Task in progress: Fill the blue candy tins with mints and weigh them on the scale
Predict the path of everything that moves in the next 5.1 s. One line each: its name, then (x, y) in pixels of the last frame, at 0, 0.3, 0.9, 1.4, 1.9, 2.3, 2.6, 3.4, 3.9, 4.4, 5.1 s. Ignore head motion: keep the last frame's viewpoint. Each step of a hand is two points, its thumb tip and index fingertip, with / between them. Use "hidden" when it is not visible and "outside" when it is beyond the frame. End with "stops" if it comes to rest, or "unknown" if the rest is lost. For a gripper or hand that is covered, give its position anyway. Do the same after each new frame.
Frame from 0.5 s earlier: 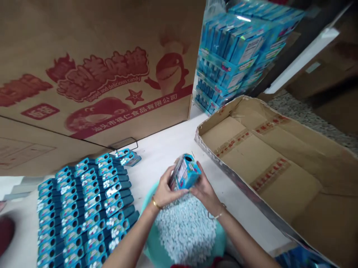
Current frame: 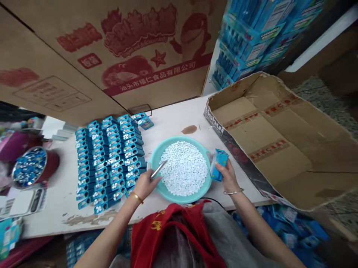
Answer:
narrow metal scoop: (159, 169) (150, 179) hidden hidden hidden hidden (180, 162) (185, 159) (177, 157) (189, 166) (188, 159)
blue candy tin: (203, 147) (215, 159) (205, 166) (209, 164) (213, 162) (208, 165) (209, 157) (193, 163) (204, 154) (207, 154) (194, 162)
left hand: (162, 178)/(157, 179) (165, 186)/(156, 188) unknown

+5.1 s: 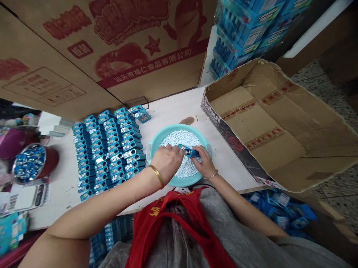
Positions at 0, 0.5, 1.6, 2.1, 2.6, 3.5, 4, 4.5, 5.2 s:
narrow metal scoop: (183, 148) (176, 150) (184, 148) (174, 144) (180, 162) (185, 150) (174, 141) (180, 144) (156, 126)
blue candy tin: (190, 153) (198, 142) (192, 153) (198, 144) (200, 142) (193, 155) (186, 151) (180, 153) (155, 129)
left hand: (177, 155)/(177, 157) (173, 155)/(177, 154) (177, 154)/(179, 154) (166, 146)/(169, 145) (178, 167)/(182, 162) (179, 158)/(179, 159) (172, 149)/(169, 145) (181, 160)/(176, 149) (156, 134)/(153, 129)
right hand: (193, 157)/(191, 150) (199, 150)/(206, 143) (194, 157)/(192, 150) (199, 151)/(203, 143) (200, 149)/(208, 142) (192, 159)/(192, 151) (187, 157)/(190, 149) (183, 159)/(184, 150) (170, 148)/(168, 133)

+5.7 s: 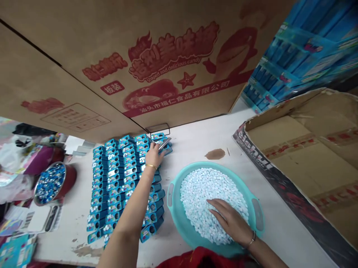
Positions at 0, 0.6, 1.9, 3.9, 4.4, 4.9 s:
narrow metal scoop: (164, 144) (184, 157) (228, 213) stops
bunch of blue candy tins: hidden hidden (271, 267) (218, 164) (211, 133) (211, 133)
left hand: (165, 151)/(162, 145) (180, 167)/(179, 161) outside (308, 249)/(283, 223) outside unknown
right hand: (213, 211)/(205, 201) (233, 214)/(225, 205) unknown

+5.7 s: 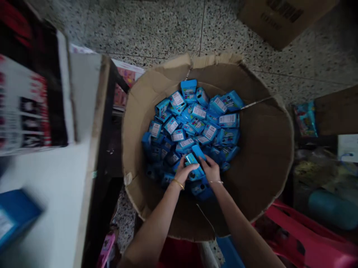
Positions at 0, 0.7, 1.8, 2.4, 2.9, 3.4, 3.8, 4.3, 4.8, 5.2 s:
bunch of blue candy tins: (195, 164) outside hidden outside stops
bunch of blue candy tins: hidden hidden (187, 169) (187, 166) (105, 237) outside outside stops
left hand: (201, 164)/(192, 155) outside (188, 177)/(182, 165) (191, 179)/(189, 168) unknown
right hand: (202, 158)/(201, 156) outside (194, 176)/(188, 166) (197, 172)/(191, 165) unknown

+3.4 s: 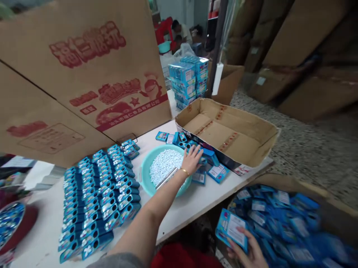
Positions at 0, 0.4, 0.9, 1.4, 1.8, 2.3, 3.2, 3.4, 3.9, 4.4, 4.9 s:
narrow metal scoop: (167, 178) (167, 178) (170, 176) (172, 176) (164, 166) (166, 179) (165, 172) (165, 171) (164, 166) (167, 179) (169, 178)
blue candy tin: (232, 230) (212, 210) (199, 177) (188, 164) (193, 164) (189, 173) (173, 161) (170, 164) (170, 166) (174, 159) (174, 158)
left hand: (200, 164)/(203, 150) (207, 223)/(204, 198) (171, 183)/(171, 176) (163, 183)/(166, 177) (154, 171)/(158, 167) (161, 184)/(166, 176) (153, 175)/(156, 168) (152, 174)/(157, 165) (150, 166)/(151, 168) (162, 179)/(165, 178) (158, 180)/(159, 175)
right hand: (229, 234)/(235, 225) (216, 217)/(213, 207) (200, 173)/(195, 170) (187, 156)/(186, 156) (194, 158)/(193, 158) (190, 166)/(187, 168) (179, 163)/(175, 157) (177, 167)/(171, 160) (177, 168)/(171, 161) (178, 163)/(175, 156) (179, 162)/(176, 155)

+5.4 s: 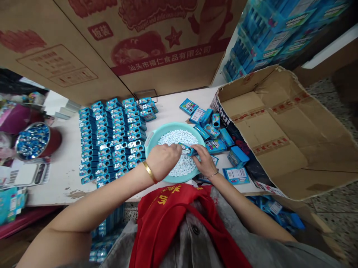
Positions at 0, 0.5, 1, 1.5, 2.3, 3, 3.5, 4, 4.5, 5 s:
narrow metal scoop: (183, 147) (174, 143) (183, 160) (180, 152) (167, 142) (185, 160) (182, 151) (189, 143) (152, 111) (157, 119)
blue candy tin: (189, 150) (197, 142) (201, 141) (187, 150) (191, 146) (202, 143) (187, 150) (188, 150) (151, 117) (146, 115)
blue candy tin: (227, 138) (227, 138) (227, 138) (227, 138) (227, 138) (227, 138) (227, 138) (227, 138) (218, 137) (218, 133)
left hand: (175, 153)/(176, 154) (167, 148)/(171, 147) (173, 165)/(179, 160) (168, 156)/(173, 153) (161, 146)/(163, 145) (176, 164)/(180, 159) (171, 154)/(173, 154) (178, 155)/(181, 140) (149, 120)/(148, 116) (155, 127)/(154, 123)
right hand: (194, 155)/(189, 147) (199, 150)/(202, 141) (201, 149)/(206, 140) (194, 155)/(191, 147) (195, 153)/(195, 145) (202, 150)/(207, 141) (194, 156)/(191, 147) (190, 155)/(188, 145) (210, 136)/(208, 125) (216, 135)/(221, 127)

